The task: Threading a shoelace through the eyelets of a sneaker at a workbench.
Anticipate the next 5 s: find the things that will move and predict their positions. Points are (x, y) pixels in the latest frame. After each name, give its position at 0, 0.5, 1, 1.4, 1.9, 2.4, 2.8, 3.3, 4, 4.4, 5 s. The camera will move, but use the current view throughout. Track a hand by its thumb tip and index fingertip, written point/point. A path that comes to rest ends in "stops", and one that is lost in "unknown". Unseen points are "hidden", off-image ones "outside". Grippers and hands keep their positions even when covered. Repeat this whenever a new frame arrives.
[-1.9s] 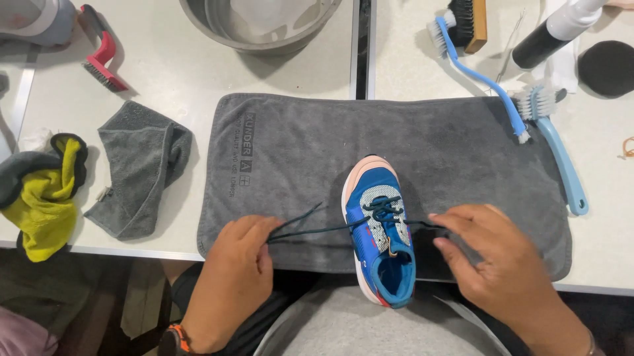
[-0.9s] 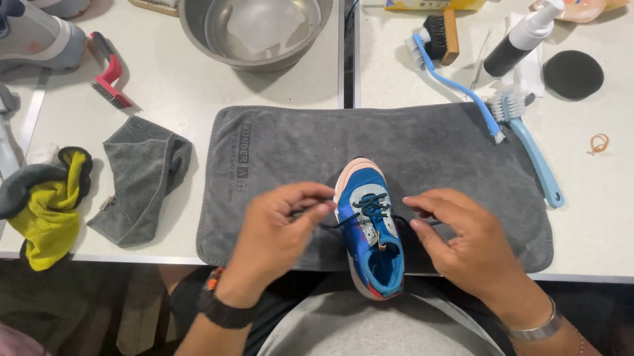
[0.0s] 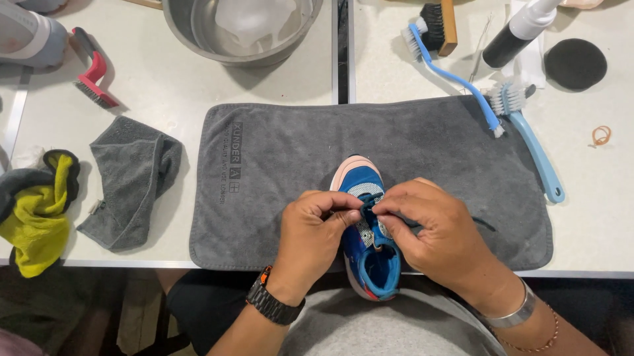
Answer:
dark teal shoelace: (368, 205) (373, 204) (371, 206) (365, 209) (360, 208) (353, 205) (352, 205) (349, 209) (368, 221) (368, 219) (374, 224)
left hand: (357, 212)/(362, 204) (353, 202)/(353, 183) (342, 236)/(358, 233) (342, 220)/(351, 228) (340, 211)/(349, 222) (337, 212)/(346, 223) (344, 215)/(349, 220) (346, 230)/(345, 226) (186, 266)/(189, 268) (227, 251)/(232, 225) (353, 261)/(356, 215)
right hand: (380, 214)/(375, 213) (394, 194)/(394, 194) (471, 180)/(471, 172) (372, 231)/(368, 237) (368, 224)/(363, 234) (376, 220)/(362, 231) (368, 216)/(358, 224) (355, 223)/(356, 221) (381, 242)/(386, 203) (386, 234)/(392, 212) (408, 229)/(397, 215)

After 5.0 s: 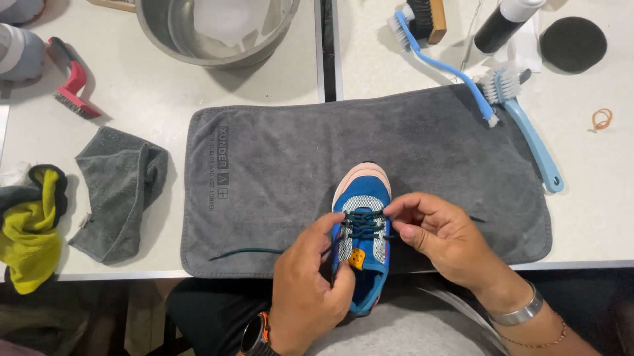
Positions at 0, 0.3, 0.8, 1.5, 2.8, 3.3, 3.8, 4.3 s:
blue and pink sneaker: (363, 237) (359, 236) (359, 236) (351, 239) stops
dark teal shoelace: (363, 223) (359, 222) (362, 220) (349, 228) (352, 228) (349, 227) (350, 227) (353, 233)
left hand: (341, 264)/(342, 217) (335, 260)/(343, 224) (352, 252)/(348, 217) (328, 259)/(326, 238) (346, 245)/(342, 237) (347, 261)/(316, 257) (338, 254)/(326, 259) (357, 283)/(327, 285)
right hand: (398, 228)/(386, 214) (415, 226)/(415, 219) (379, 266)/(389, 225) (392, 266)/(372, 241) (396, 259)/(374, 235) (389, 258)/(371, 231) (387, 259)/(371, 229) (390, 274)/(377, 236)

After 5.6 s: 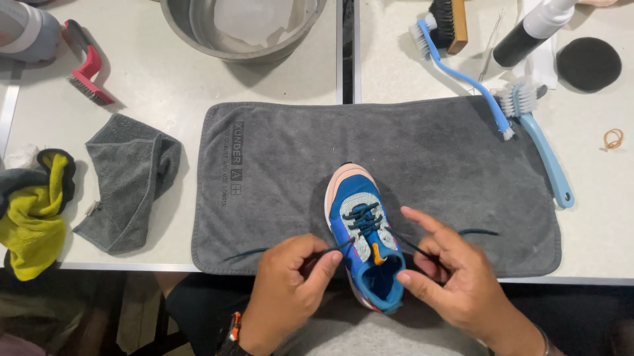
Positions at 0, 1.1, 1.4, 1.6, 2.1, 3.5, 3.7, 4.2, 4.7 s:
dark teal shoelace: (365, 222) (368, 220) (369, 219) (371, 219) (382, 221) (362, 226) stops
left hand: (339, 255)/(329, 265) (378, 273)/(357, 227) (369, 262)/(367, 223) (372, 226)/(381, 210) (302, 253)/(308, 254) (366, 253)/(363, 262) (365, 253)/(362, 264) (359, 254)/(361, 269) (360, 243)/(366, 245)
right hand: (401, 275)/(405, 211) (505, 200)/(489, 190) (409, 213)/(393, 207) (377, 223)/(394, 216) (381, 246)/(389, 246) (383, 248)/(376, 253) (385, 248)/(377, 252) (384, 246)/(376, 250) (377, 257)/(375, 250)

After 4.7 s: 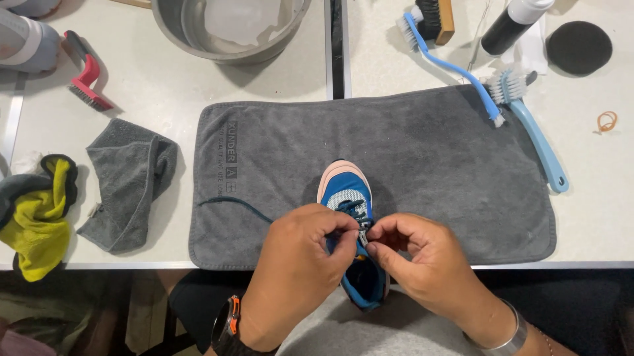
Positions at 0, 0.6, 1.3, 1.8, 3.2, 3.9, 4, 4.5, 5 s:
blue and pink sneaker: (355, 234) (352, 233) (353, 233) (353, 234) (353, 235) (350, 230) (350, 230) (351, 228) (361, 221)
left hand: (350, 233)/(357, 234) (344, 242)/(344, 253) (354, 247)/(344, 253) (355, 235)/(359, 240) (344, 234)/(353, 237) (343, 232)/(363, 226) (348, 237)/(365, 221) (363, 240)/(364, 226) (333, 233)/(340, 241)
right hand: (370, 247)/(368, 240) (366, 240)/(364, 250) (368, 239)/(370, 249) (373, 245)/(372, 241) (363, 252)/(364, 241) (363, 243)/(362, 237) (366, 237)/(362, 238) (397, 230)/(395, 238) (440, 246)/(443, 253)

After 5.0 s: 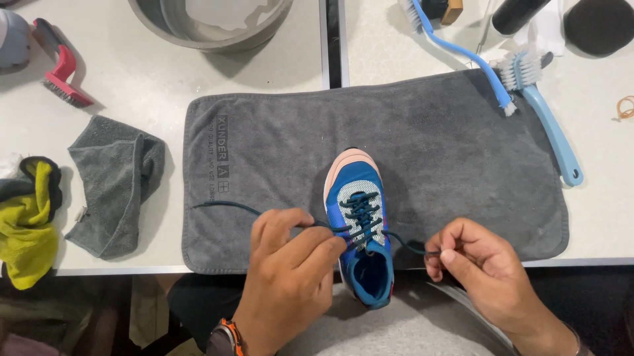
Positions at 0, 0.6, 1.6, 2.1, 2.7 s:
left hand: (330, 241)/(337, 250) (335, 232)/(346, 243) (331, 210)/(329, 204) (362, 251)/(336, 256) (337, 253)/(332, 262)
right hand: (444, 247)/(447, 255) (394, 249)/(391, 231) (398, 236)/(384, 233) (387, 232)/(388, 239) (368, 273)/(384, 225)

